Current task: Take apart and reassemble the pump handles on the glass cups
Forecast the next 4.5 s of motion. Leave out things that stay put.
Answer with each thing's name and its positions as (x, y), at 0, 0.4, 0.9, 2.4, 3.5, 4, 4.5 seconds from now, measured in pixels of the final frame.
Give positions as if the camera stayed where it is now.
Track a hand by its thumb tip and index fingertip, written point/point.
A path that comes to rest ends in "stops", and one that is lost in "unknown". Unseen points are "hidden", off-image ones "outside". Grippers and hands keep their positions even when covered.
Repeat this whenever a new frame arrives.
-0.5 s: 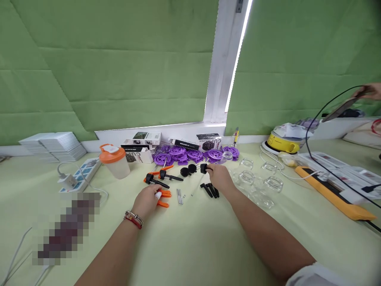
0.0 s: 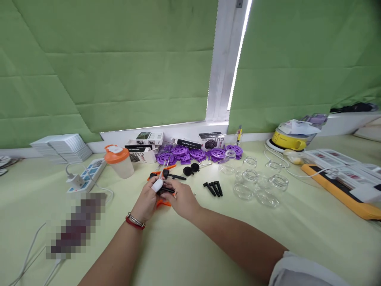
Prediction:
black pump head with metal rod: (163, 188) (149, 182) (168, 199) (177, 201) (160, 188) (160, 188) (171, 195)
orange bent lever: hidden (162, 202) (198, 187) (184, 197) (167, 181) (166, 181) (178, 188)
small metal tube: (184, 196) (184, 196) (184, 196) hidden hidden (181, 193) (178, 177)
left hand: (163, 179)/(165, 179) (161, 183)/(153, 178) (177, 209)/(178, 193) (178, 192)/(181, 188) (158, 179)/(163, 180) (158, 179)/(162, 180) (169, 182)/(175, 185)
right hand: (164, 195)/(163, 186) (171, 203)/(172, 205) (193, 173)/(200, 172) (183, 195)/(173, 195) (184, 203)/(186, 208) (185, 206)/(186, 208) (183, 174)/(183, 175)

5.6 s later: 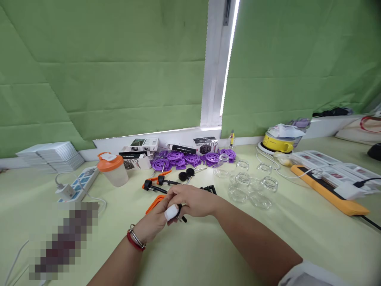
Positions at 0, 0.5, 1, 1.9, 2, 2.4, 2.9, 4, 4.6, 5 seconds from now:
black pump head with metal rod: (180, 211) (167, 199) (167, 199) (165, 200) (166, 199) (165, 197) (163, 197) (162, 193) (171, 189) (171, 192)
black plastic handle: hidden hidden hidden (185, 200) (183, 201) (184, 201) (182, 203) (172, 208) (179, 214) (179, 215)
left hand: (181, 209)/(182, 204) (170, 191)/(169, 192) (169, 191)/(168, 193) (168, 190)/(168, 191) (169, 190)/(169, 192) (176, 201)/(171, 193) (176, 201)/(169, 194) (180, 210)/(162, 187) (186, 225)/(168, 179) (185, 222)/(174, 181)
right hand: (178, 214)/(170, 215) (194, 191)/(192, 192) (195, 195)/(196, 199) (190, 203)/(189, 203) (188, 204)/(187, 205) (189, 203)/(186, 207) (189, 205)/(187, 210) (174, 217)/(175, 219) (178, 212)/(178, 214) (177, 212)/(177, 214)

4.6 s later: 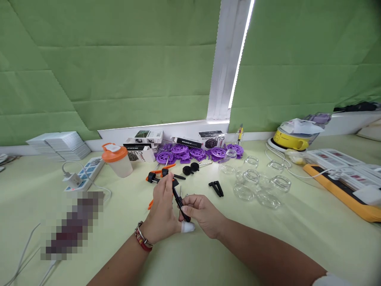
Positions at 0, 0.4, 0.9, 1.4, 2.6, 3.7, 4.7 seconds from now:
black pump head with metal rod: (174, 184) (175, 186) (170, 190) (180, 213) (181, 218) stops
left hand: (189, 220)/(172, 173) (188, 218)/(177, 176) (185, 214)/(173, 176) (180, 213)/(184, 194) (184, 207)/(189, 200) (185, 209)/(188, 203) (184, 212)/(190, 203)
right hand: (181, 208)/(181, 209) (181, 207)/(180, 209) (192, 189)/(189, 190) (198, 195)/(195, 199) (181, 207)/(180, 213) (184, 209)/(180, 215) (182, 216)/(180, 216)

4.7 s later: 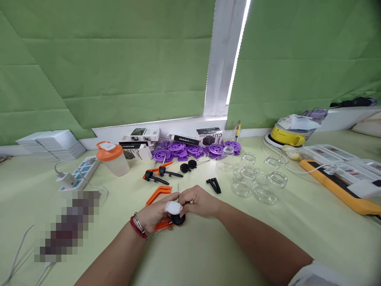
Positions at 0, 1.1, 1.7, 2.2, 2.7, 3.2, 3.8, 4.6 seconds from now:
left hand: (180, 210)/(187, 201) (181, 210)/(188, 202) (181, 208)/(186, 202) (181, 207)/(186, 202) (181, 206)/(187, 200) stops
right hand: (179, 215)/(177, 215) (179, 218)/(176, 213) (181, 215)/(182, 211) (179, 218)/(183, 209) (180, 218)/(183, 210) (180, 217)/(184, 210) (178, 217)/(179, 208) (180, 214)/(177, 211)

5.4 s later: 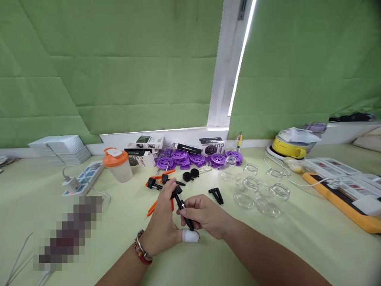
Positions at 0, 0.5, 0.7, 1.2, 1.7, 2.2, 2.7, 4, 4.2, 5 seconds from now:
black pump head with metal rod: (177, 191) (169, 175) (171, 176) stops
black pump head with metal rod: (195, 172) (195, 172) (195, 172) (195, 172) (195, 172) (155, 192) (140, 191) (168, 202) (168, 201) (177, 205)
orange bent lever: (173, 203) (173, 170) stops
orange bent lever: hidden (164, 199) (164, 199) (164, 199) (164, 199) (161, 201) (158, 203) (196, 191) (197, 190) (186, 199)
black plastic handle: (186, 215) (185, 198) (184, 193) (184, 183) stops
left hand: (192, 230)/(174, 183) (149, 191)/(150, 189) (153, 194)/(153, 192) (158, 201)/(159, 196) (157, 196)/(157, 192) (154, 184)/(155, 182) (140, 181)/(142, 182) (177, 198)/(178, 196) (177, 198)/(177, 195) (187, 211)/(180, 195)
right hand: (179, 209)/(180, 218) (184, 182)/(182, 183) (185, 185)/(183, 185) (195, 178)/(191, 177) (199, 172)/(198, 174) (160, 200)/(161, 199) (171, 198)/(164, 196) (197, 196)/(191, 182) (198, 194)/(192, 184) (191, 204)/(187, 198)

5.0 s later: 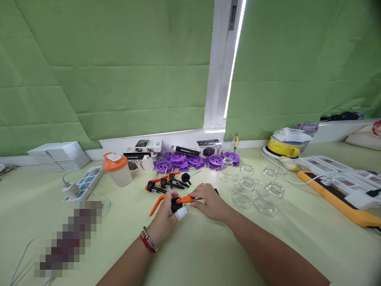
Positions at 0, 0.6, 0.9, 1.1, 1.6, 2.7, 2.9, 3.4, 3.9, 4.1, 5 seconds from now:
black pump head with metal rod: (176, 205) (168, 199) (164, 197) (163, 197) (163, 196) (172, 206) (178, 210) (171, 196) stops
orange bent lever: (185, 199) (175, 191) (170, 189) (169, 188) (170, 189) (169, 204) (184, 206) (175, 190) (173, 187) (174, 187) (176, 185)
black plastic handle: (213, 196) (213, 196) (213, 196) (213, 196) (213, 196) (213, 196) (213, 196) (210, 191) (192, 208) (188, 208) (190, 205)
left hand: (186, 211)/(180, 196) (165, 190)/(172, 189) (161, 189)/(166, 184) (160, 189)/(166, 183) (161, 190)/(166, 183) (169, 193)/(176, 189) (180, 205)/(185, 196) (171, 194)/(171, 189) (168, 193)/(168, 187) (170, 194)/(170, 187) (180, 201)/(172, 182)
right hand: (190, 204)/(186, 199) (192, 196)/(189, 194) (188, 202)/(183, 203) (180, 212)/(181, 214) (177, 203)/(174, 207) (172, 214)/(167, 204) (177, 216)/(170, 207) (212, 197)/(215, 198) (195, 209)/(195, 208) (189, 212)/(186, 209) (192, 207)/(188, 205)

